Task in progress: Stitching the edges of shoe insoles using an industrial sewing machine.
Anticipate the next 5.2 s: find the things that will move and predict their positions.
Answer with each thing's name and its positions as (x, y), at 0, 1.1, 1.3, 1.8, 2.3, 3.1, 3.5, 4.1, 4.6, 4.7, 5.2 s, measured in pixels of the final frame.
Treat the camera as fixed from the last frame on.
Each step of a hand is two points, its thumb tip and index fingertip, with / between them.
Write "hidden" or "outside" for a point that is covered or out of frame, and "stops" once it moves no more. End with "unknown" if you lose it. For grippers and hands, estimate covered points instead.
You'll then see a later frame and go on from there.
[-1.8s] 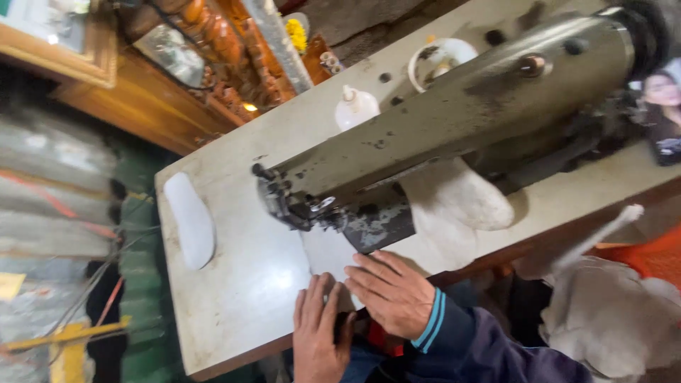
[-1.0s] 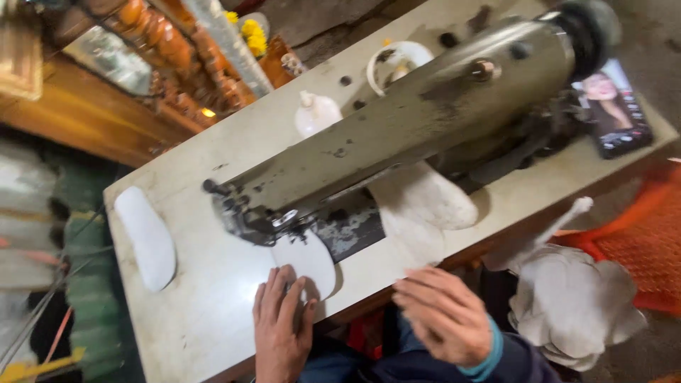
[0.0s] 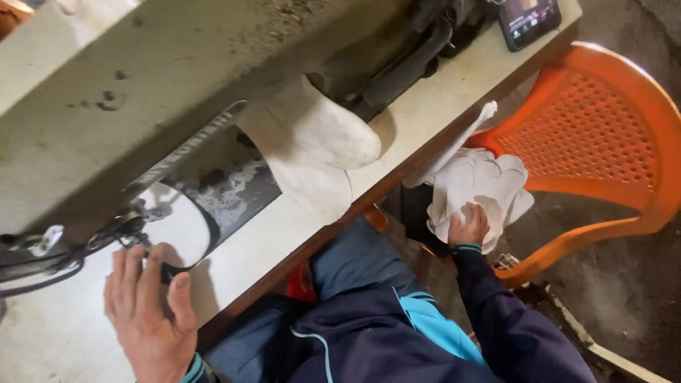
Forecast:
white shoe insole: (160, 218) (115, 168) (106, 166) (71, 167) (58, 172) (56, 177) (60, 183) (57, 191) outside outside outside
white shoe insole: (479, 197) (493, 200) (503, 196) (463, 209) (228, 334) (183, 308) (172, 303) (161, 283) (151, 274) (151, 272) (136, 260)
left hand: (183, 278)/(158, 253) (131, 259)/(136, 253) (127, 256)/(118, 231) (130, 249)/(93, 222) (116, 253)/(77, 230) (89, 251)/(44, 249) (83, 263)/(58, 250) (72, 266)/(64, 256) outside outside (153, 310)/(120, 278)
right hand: (456, 217)/(467, 204) (496, 209)/(511, 212) (517, 202)/(523, 205) (471, 221)/(487, 214) (232, 307)/(214, 294) (194, 303)/(178, 272) (244, 332)/(199, 317) (224, 293)/(182, 300) (213, 310)/(175, 292) (212, 310)/(175, 290) (203, 299)/(157, 281)

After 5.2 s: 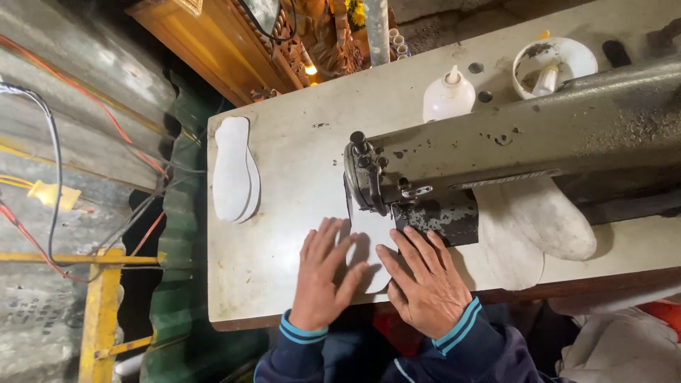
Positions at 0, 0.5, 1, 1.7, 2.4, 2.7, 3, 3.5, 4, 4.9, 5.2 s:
white shoe insole: (370, 227) (367, 229) (367, 223) (363, 206) (357, 186) (350, 182) (336, 184) (333, 209) (329, 235) (363, 257) (370, 258)
left hand: (359, 264)/(353, 232) (372, 272)/(360, 236) (368, 266)/(356, 229) (361, 248)/(360, 222) (357, 222)/(359, 203) (361, 222)/(360, 204) (365, 224)/(359, 197) (365, 235)/(357, 211) (370, 248)/(361, 219) (379, 272)/(384, 245) (380, 273)/(386, 251)
right hand: (391, 279)/(378, 247) (384, 275)/(379, 239) (388, 267)/(386, 235) (383, 267)/(387, 234) (380, 266)/(384, 231) (380, 266)/(383, 231) (380, 264)/(384, 230) (383, 262)/(385, 228) (382, 262)/(385, 228) (396, 253)/(391, 227) (396, 253)/(392, 227)

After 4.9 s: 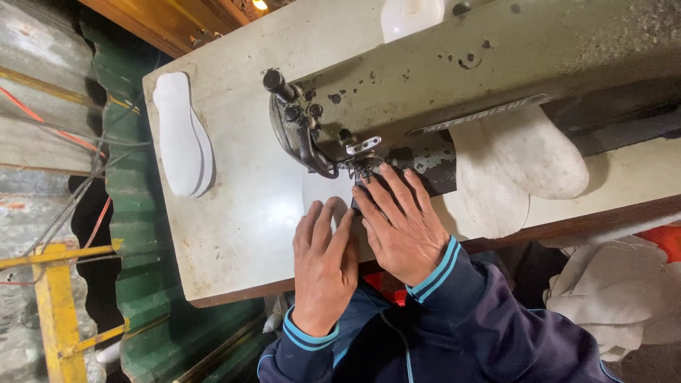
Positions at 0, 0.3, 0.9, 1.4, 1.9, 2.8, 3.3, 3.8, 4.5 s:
white shoe insole: (328, 226) (336, 225) (340, 212) (338, 201) (336, 190) (338, 186) (339, 166) (333, 154) (324, 137)
left hand: (348, 239)/(350, 210) (349, 240)/(352, 216) (357, 253)/(337, 218) (350, 247)/(334, 211) (344, 236)/(330, 200) (345, 220)/(327, 186) (339, 204)/(323, 190) (437, 152)/(436, 143) (333, 175)/(324, 155)

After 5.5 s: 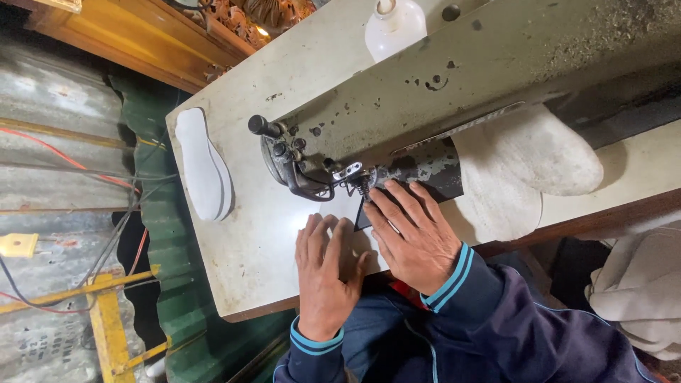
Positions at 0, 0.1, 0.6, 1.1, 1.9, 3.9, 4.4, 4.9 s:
white shoe insole: (325, 229) (337, 235) (365, 239) (362, 231) (359, 209) hidden hidden (319, 155)
white shoe insole: hidden hidden hidden hidden outside (439, 239) (414, 259) (386, 324)
left hand: (364, 254)/(344, 223) (366, 259)/(348, 226) (404, 292)/(379, 251) (383, 288)/(367, 252) (374, 271)/(356, 238) unknown
right hand: (373, 231)/(367, 205) (375, 230)/(365, 205) (382, 228)/(366, 207) (391, 276)/(375, 252) (674, 294)/outside (436, 289)/(421, 264) (431, 295)/(419, 277) (387, 275)/(378, 263)

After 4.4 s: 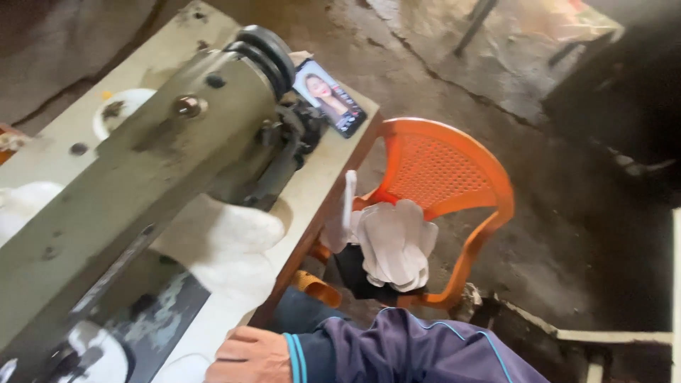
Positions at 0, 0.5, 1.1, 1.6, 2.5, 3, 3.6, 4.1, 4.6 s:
white shoe insole: hidden (5, 363) outside outside outside outside outside stops
white shoe insole: (186, 372) outside outside outside outside outside outside outside outside
right hand: outside/(207, 382) outside outside (138, 379)/outside (159, 374)/outside outside outside outside outside/(113, 382)

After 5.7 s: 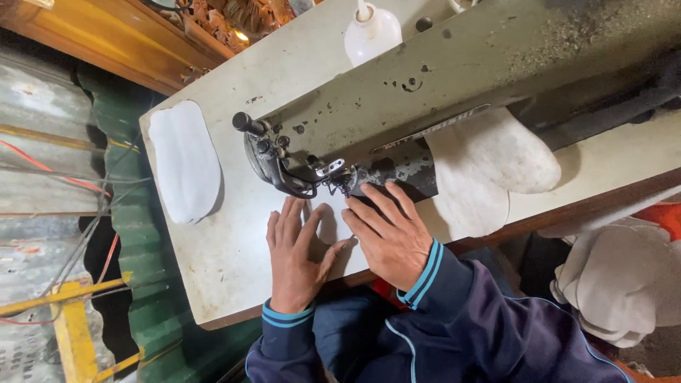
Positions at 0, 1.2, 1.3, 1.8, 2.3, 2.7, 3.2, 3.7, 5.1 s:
white shoe insole: (325, 205) (306, 161) (306, 158) (301, 149) (291, 153) (279, 178) (276, 217) (301, 232) (341, 238)
left hand: (348, 243)/(322, 209) (319, 203)/(309, 184) (317, 201)/(307, 182) (317, 196)/(311, 179) (318, 200)/(313, 193) (323, 212)/(319, 191) (328, 223)/(313, 202) (332, 237)/(321, 212) (370, 289)/(351, 251)
right hand: (359, 229)/(343, 215) (351, 225)/(339, 209) (350, 225)/(339, 209) (337, 234)/(339, 204) (336, 237)/(339, 203) (336, 238)/(340, 205) (335, 240)/(338, 205) (336, 240)/(340, 204) (349, 229)/(343, 211)

